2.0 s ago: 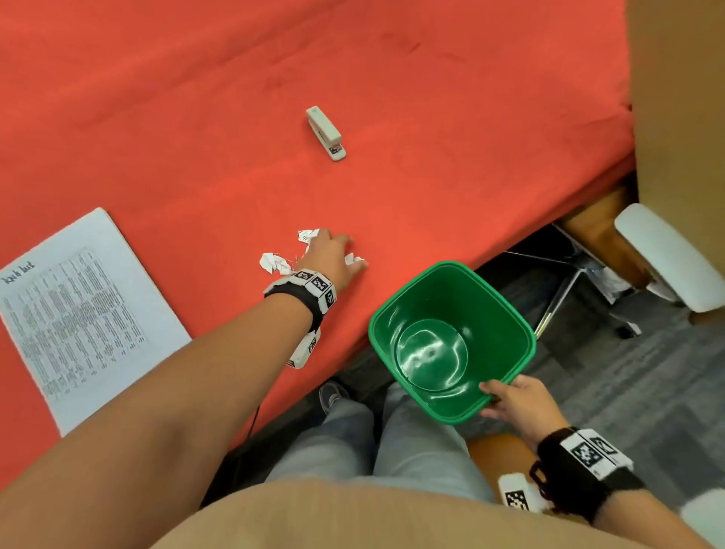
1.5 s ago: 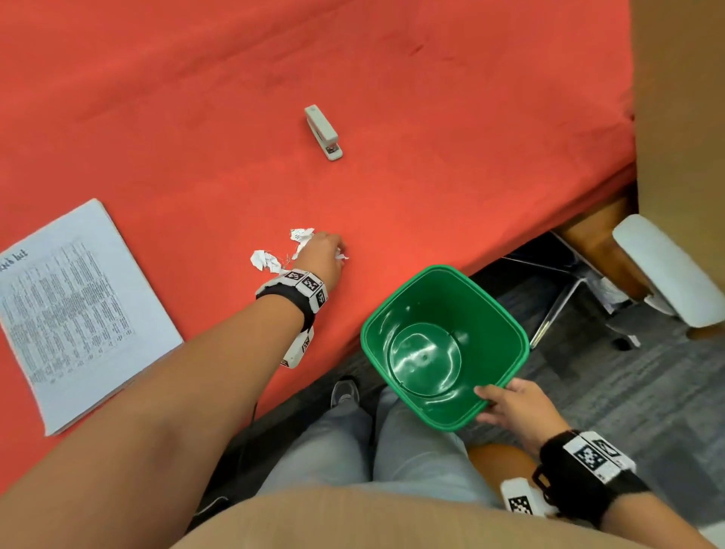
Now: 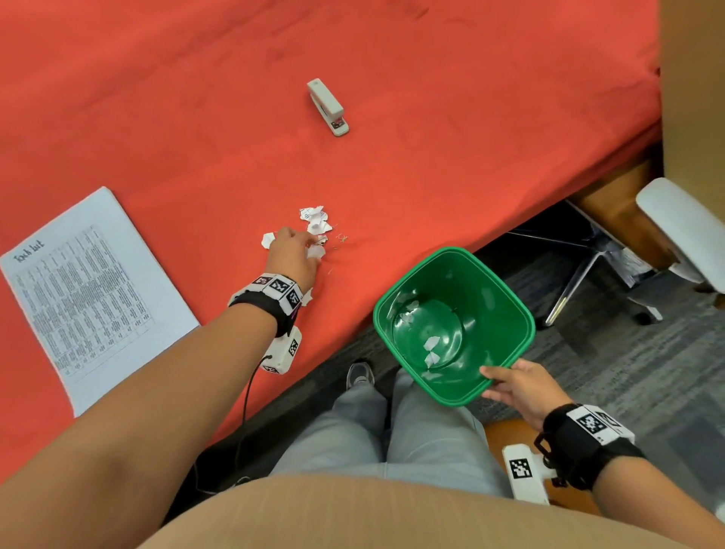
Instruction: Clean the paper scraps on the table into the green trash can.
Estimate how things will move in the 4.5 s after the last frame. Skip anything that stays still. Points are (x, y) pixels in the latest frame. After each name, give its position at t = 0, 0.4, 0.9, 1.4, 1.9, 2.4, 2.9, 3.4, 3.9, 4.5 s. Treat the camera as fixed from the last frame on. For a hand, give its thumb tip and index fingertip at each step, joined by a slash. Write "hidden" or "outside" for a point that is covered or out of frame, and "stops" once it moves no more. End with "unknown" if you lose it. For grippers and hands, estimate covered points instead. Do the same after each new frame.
white paper scrap: (316, 251) (332, 239) (449, 312) hidden hidden hidden hidden hidden hidden hidden
wide crumpled paper scrap: hidden hidden (300, 301) (300, 301) (296, 297) (385, 290) hidden hidden hidden hidden
tiny white paper scrap: hidden hidden (266, 314) hidden hidden hidden hidden (287, 311) (417, 311) hidden
left hand: (316, 259)/(314, 241) (338, 237)/(341, 238) (450, 319)/(450, 289) (327, 265)/(329, 252) (307, 299)/(296, 273) (391, 286)/(386, 281) (324, 290)/(318, 268) (279, 307)/(284, 307) (395, 293)/(412, 269) (315, 231)/(325, 214)

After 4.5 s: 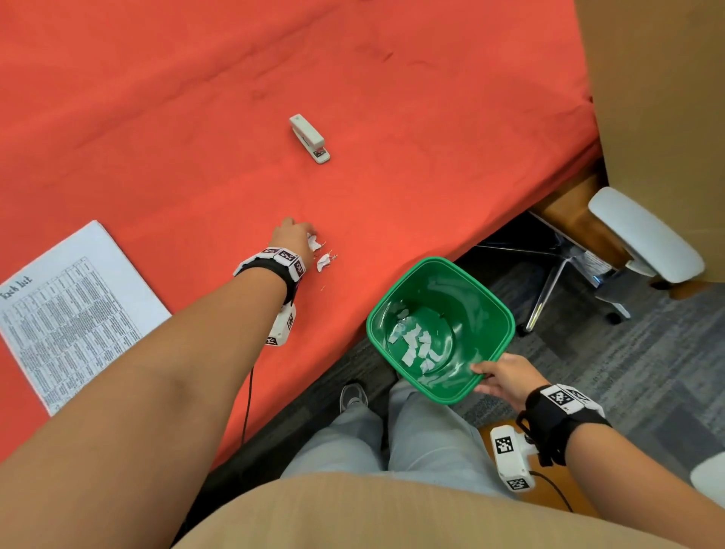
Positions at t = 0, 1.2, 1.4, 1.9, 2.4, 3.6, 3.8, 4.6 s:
narrow white paper scrap: (324, 261) (324, 260) (324, 260) (364, 267) hidden hidden hidden hidden
left hand: (305, 250)/(312, 234) (361, 263)/(365, 255) (318, 262)/(317, 250) (367, 265)/(356, 270) (290, 257)/(291, 242) (371, 287)/(376, 281) (304, 270)/(294, 252) (300, 273)/(303, 277)

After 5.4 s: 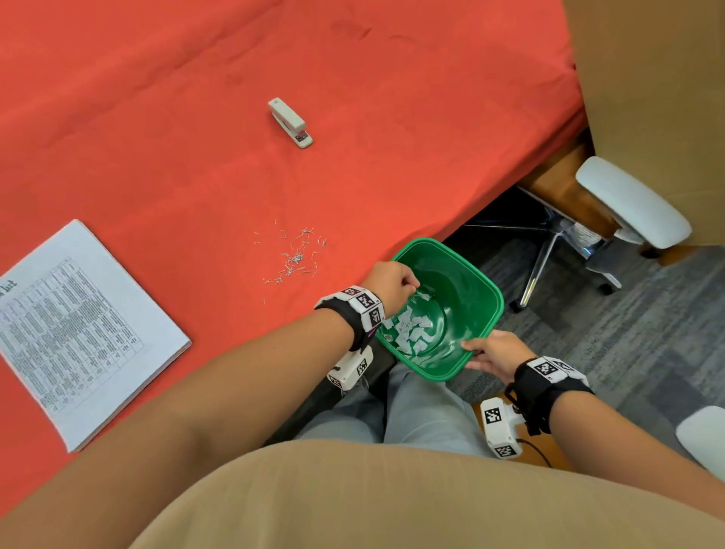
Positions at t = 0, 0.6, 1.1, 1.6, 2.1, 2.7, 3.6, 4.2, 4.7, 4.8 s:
green trash can: (434, 309) (429, 309) (430, 318) (423, 320) stops
bunch of loose staples: (294, 259) (294, 259) (299, 256) (304, 255) (295, 262) (295, 262) (308, 239) (320, 250) (321, 253) (322, 255)
left hand: (411, 285)/(416, 289) (372, 280)/(387, 272) (304, 265)/(292, 244) (299, 260)/(301, 260) (389, 283)/(392, 284) (346, 258)/(347, 251) (305, 239)/(298, 223) (323, 259)/(323, 243) (317, 257)/(319, 254) (316, 258)/(319, 258)
right hand: (461, 345)/(460, 337) (457, 347)/(454, 338) (458, 355)/(457, 346) stops

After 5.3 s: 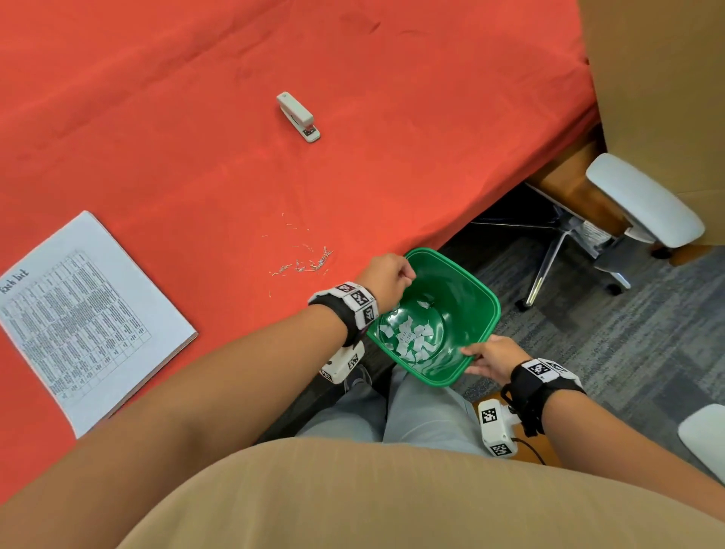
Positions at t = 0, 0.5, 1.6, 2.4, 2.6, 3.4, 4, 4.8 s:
bunch of loose staples: (313, 261) (313, 261) (305, 261) (296, 261) (296, 261) (326, 259) (329, 260) (338, 265)
left hand: (406, 275)/(411, 279) (411, 293)/(419, 284) (346, 264)/(348, 264) (330, 264)/(333, 251) (278, 277)/(269, 265) (327, 260)/(314, 238) (316, 250)/(314, 236) (318, 272)/(298, 249)

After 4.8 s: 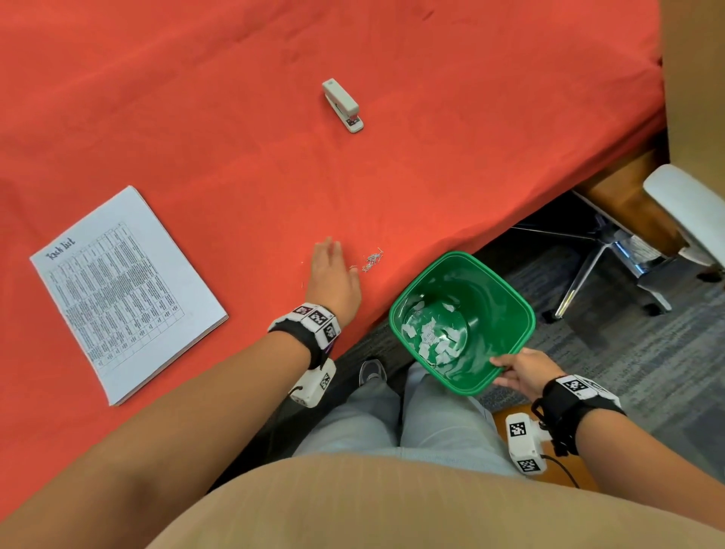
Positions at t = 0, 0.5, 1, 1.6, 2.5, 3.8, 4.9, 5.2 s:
green trash can: (462, 323) (464, 321) (463, 321) (453, 319) (447, 315) (451, 316) stops
left hand: (351, 266)/(333, 241) (404, 282)/(372, 253) (380, 276)/(337, 254) (375, 265)/(345, 230) (383, 263)/(392, 256) (438, 300)/(421, 260) (414, 260)/(389, 226) (450, 312)/(446, 270)
right hand: (491, 361)/(489, 353) (491, 361)/(490, 351) (490, 360)/(491, 353) (481, 358)/(481, 350) (475, 351)/(472, 342) (476, 351)/(475, 344) stops

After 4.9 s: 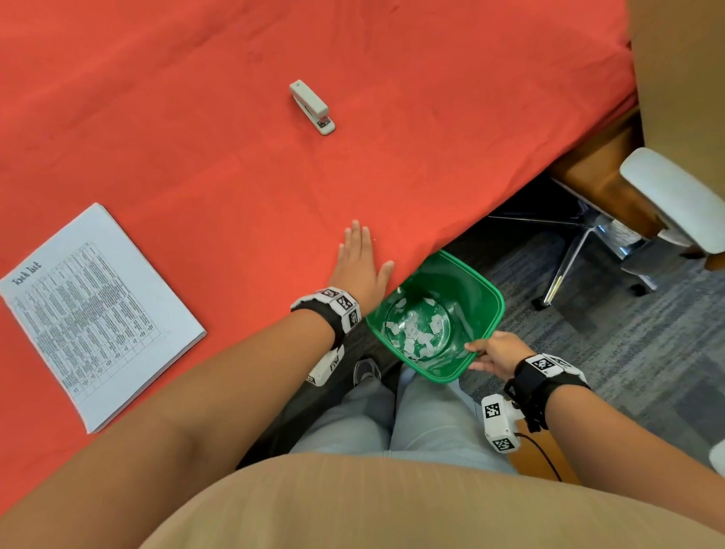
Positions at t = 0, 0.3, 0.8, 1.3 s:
left hand: (392, 262)/(366, 229) (432, 313)/(425, 270) (419, 291)/(404, 250) (425, 330)/(417, 283)

